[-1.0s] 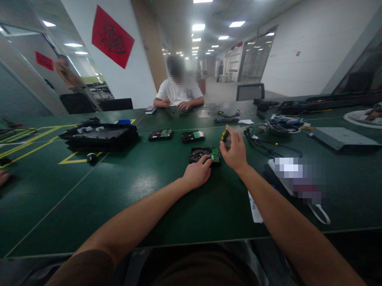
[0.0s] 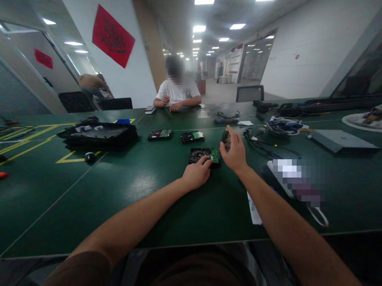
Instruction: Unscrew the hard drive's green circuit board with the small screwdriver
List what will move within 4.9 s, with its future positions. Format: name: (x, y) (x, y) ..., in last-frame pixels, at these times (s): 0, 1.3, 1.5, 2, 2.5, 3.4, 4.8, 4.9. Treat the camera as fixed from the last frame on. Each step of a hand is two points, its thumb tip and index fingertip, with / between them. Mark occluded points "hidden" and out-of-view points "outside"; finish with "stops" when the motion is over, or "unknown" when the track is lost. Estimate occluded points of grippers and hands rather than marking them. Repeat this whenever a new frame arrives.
small screwdriver with green and yellow handle: (224, 137) (224, 137) (225, 136) (242, 142) (267, 162) (224, 153) (226, 155) (226, 155)
left hand: (209, 170)/(213, 160) (209, 170)/(213, 160) (209, 169)/(213, 160) (209, 169)/(213, 160) (209, 169)/(212, 160) (224, 163)/(216, 155) (210, 171)/(215, 162) (209, 171)/(215, 162)
right hand: (223, 143)/(227, 125) (221, 143)/(227, 127) (222, 142)/(229, 126) (240, 145)/(246, 135) (264, 162)/(267, 156) (222, 155)/(223, 154) (219, 161)/(220, 161) (219, 160)/(220, 160)

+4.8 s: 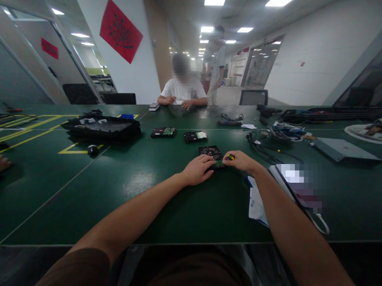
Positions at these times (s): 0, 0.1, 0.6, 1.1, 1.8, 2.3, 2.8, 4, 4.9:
small screwdriver with green and yellow handle: (230, 157) (231, 157) (239, 149) (236, 147) (237, 145) (237, 145) (238, 143) (243, 143) (238, 143)
right hand: (223, 162)/(224, 162) (223, 162)/(224, 162) (238, 138)/(234, 143) (236, 136)/(231, 144) (240, 135)/(234, 143) (241, 132)/(234, 142) (241, 131)/(236, 140) (250, 130)/(241, 142) (247, 128)/(236, 142)

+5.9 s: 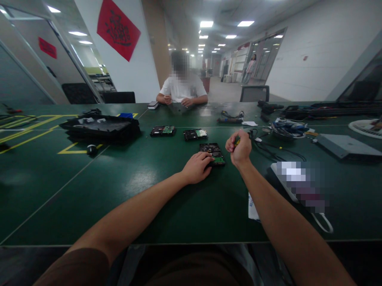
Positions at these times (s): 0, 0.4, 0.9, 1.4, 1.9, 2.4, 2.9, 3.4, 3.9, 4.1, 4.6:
right hand: (241, 127)/(234, 140) (239, 127)/(233, 141) (236, 127)/(232, 140) (238, 128)/(233, 141) (238, 127)/(233, 141) (242, 125)/(234, 140) (242, 126)/(233, 141) (233, 128)/(227, 137) stops

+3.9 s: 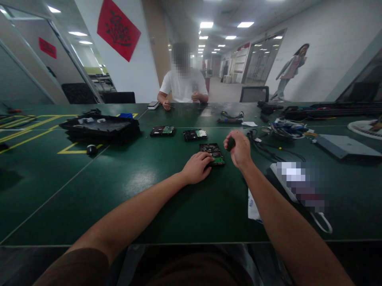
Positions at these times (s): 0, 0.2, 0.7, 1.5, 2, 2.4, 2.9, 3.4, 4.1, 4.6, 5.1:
small screwdriver with green and yellow handle: (231, 144) (232, 144) (230, 144) (229, 143) (231, 137) (226, 137) (223, 134) (229, 136) stops
right hand: (231, 130)/(230, 138) (234, 130)/(231, 137) (233, 130)/(229, 139) (231, 129)/(232, 132) (227, 133)/(227, 132) (223, 136)/(223, 130) (221, 134)/(222, 127) (226, 138)/(229, 129) stops

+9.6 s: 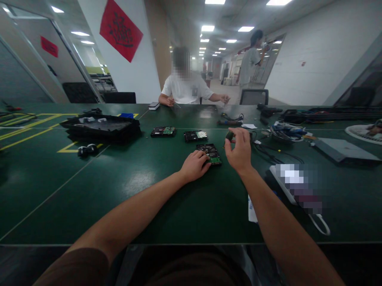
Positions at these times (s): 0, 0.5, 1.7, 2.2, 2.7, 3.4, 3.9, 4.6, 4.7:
right hand: (228, 140)/(229, 129) (227, 140)/(225, 134) stops

